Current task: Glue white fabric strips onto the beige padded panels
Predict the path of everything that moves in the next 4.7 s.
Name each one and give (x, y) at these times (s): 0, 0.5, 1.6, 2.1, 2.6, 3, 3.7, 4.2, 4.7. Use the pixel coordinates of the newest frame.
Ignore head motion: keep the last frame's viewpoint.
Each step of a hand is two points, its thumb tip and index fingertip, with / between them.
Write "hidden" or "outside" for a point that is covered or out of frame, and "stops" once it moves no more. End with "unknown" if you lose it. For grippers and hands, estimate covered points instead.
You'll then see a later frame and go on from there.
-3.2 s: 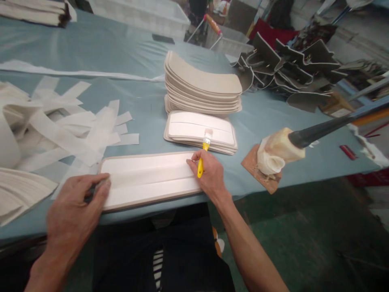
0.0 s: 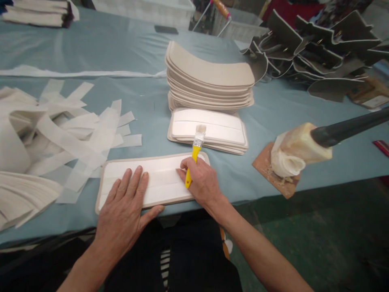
yellow-handled glue brush: (194, 157) (202, 156) (204, 159) (227, 160) (248, 133) (251, 135) (253, 159) (227, 167) (233, 169)
beige padded panel with slit white face: (208, 126) (208, 126) (208, 126) (208, 126) (207, 125) (206, 118) (180, 161) (157, 178) (157, 179)
left hand: (160, 208)/(147, 174) (143, 211)/(128, 174) unknown
right hand: (180, 168)/(182, 171) (189, 171)/(190, 171) (195, 167)/(192, 169) (212, 164)/(211, 164) (233, 134)/(236, 132) (236, 133)/(240, 132) (227, 159)/(236, 159) (201, 171)/(211, 170) (205, 173)/(215, 170)

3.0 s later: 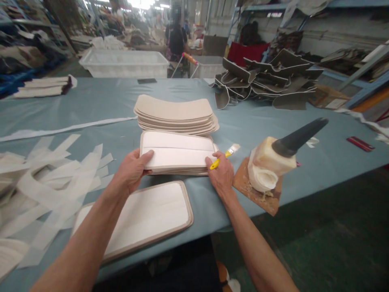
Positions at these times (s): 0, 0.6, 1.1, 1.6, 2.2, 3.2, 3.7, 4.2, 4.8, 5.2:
yellow-handled glue brush: (224, 157) (218, 185) (197, 196) (203, 197) (165, 192) (107, 228) hidden hidden (182, 200) (133, 214)
beige padded panel with slit white face: (178, 150) (152, 197) (133, 218) (135, 218) (128, 222) stops
left hand: (159, 152)/(156, 154) (97, 218)/(102, 211) (72, 242)/(75, 229) (78, 244)/(81, 235) (81, 254)/(77, 235) (121, 256)/(116, 242) (120, 256)/(118, 242) (122, 251)/(117, 240) (124, 248)/(117, 238) (121, 254)/(114, 245)
right hand: (210, 158)/(214, 155) (194, 189)/(207, 186) (172, 205)/(188, 200) (179, 205)/(191, 199) (154, 208)/(154, 205) (102, 224)/(105, 222) unknown

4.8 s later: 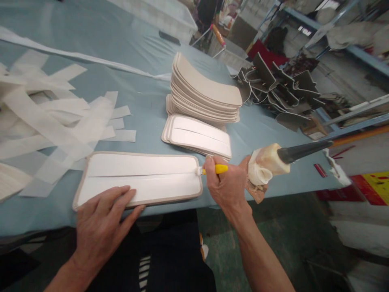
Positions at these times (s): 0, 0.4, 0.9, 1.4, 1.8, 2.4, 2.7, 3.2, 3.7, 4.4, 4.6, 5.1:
yellow-handled glue brush: (211, 170) (162, 171) (89, 175) (138, 173) (177, 173) (204, 172) (217, 172) (198, 171) (96, 176) (243, 184) (249, 187) (210, 188)
left hand: (135, 201)/(133, 190) (136, 204)/(131, 196) (128, 210)/(129, 202) (136, 206)/(132, 197) (134, 203)/(132, 195) (135, 201)/(134, 193) (134, 201)/(134, 192) (134, 203)/(133, 195) (129, 210)/(130, 200) (136, 203)/(133, 194) (136, 203)/(134, 192) (130, 204)/(130, 196)
right hand: (209, 157)/(207, 172) (155, 158)/(161, 174) (79, 159)/(84, 179) (140, 157)/(137, 174) (179, 159)/(173, 173) (214, 159)/(201, 170) (225, 159)/(212, 170) (194, 160)/(195, 173) (90, 157)/(92, 177) (250, 172)/(237, 182) (259, 176)/(246, 184) (205, 185)/(196, 179)

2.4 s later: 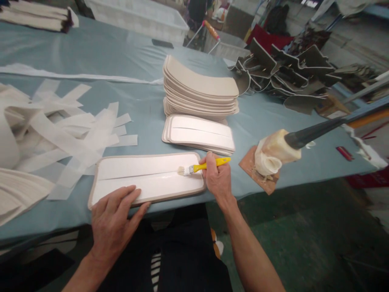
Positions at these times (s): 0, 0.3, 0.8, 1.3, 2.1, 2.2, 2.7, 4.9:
yellow-handled glue brush: (204, 166) (217, 165) (197, 166) (103, 177) (242, 174) (250, 176) (207, 180) (176, 171)
left hand: (142, 199)/(140, 191) (141, 199)/(140, 190) (142, 201)/(139, 193) (136, 206)/(137, 198) (143, 201)/(139, 192) (143, 201)/(140, 190) (138, 202)/(136, 195) outside
right hand: (212, 153)/(202, 165) (222, 151)/(213, 164) (191, 155)/(195, 169) (95, 161)/(101, 179) (246, 161)/(236, 172) (258, 164)/(247, 174) (201, 178)/(193, 172) (162, 177)/(159, 175)

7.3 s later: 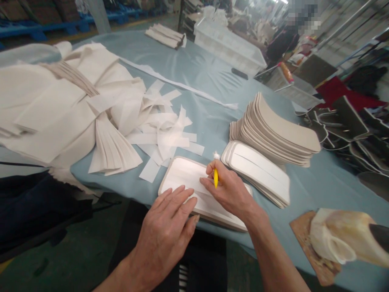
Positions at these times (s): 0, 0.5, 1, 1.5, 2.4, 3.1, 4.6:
left hand: (191, 213)/(198, 202) (189, 216)/(197, 204) (189, 216)/(195, 205) (187, 215)/(194, 205) (187, 216)/(194, 206) (183, 211)/(189, 202) (169, 172)/(172, 171)

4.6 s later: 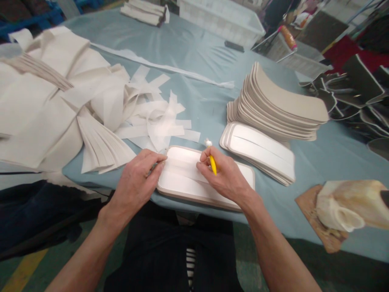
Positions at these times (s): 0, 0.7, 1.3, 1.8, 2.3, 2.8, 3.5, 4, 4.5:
yellow-handled glue brush: (211, 157) (211, 159) (198, 159) (197, 160) (196, 160) (200, 159) (242, 163) (251, 167) (251, 168)
white fabric strip: (196, 170) (195, 172) (185, 172) (183, 173) (182, 173) (184, 172) (203, 174) stops
left hand: (162, 163)/(166, 162) (163, 166)/(167, 163) (160, 175)/(160, 165) (160, 175)/(159, 162) (160, 168)/(164, 163) (165, 165)/(167, 165) (167, 165)/(166, 162) (168, 165)/(166, 161) (170, 160)/(162, 161)
right hand: (201, 165)/(202, 164) (200, 166)/(202, 165) (185, 165)/(189, 163) (186, 168)/(188, 164) (186, 168)/(188, 163) (188, 168)/(190, 162) (225, 169)/(229, 169) (233, 171)/(238, 172) (234, 172)/(239, 173)

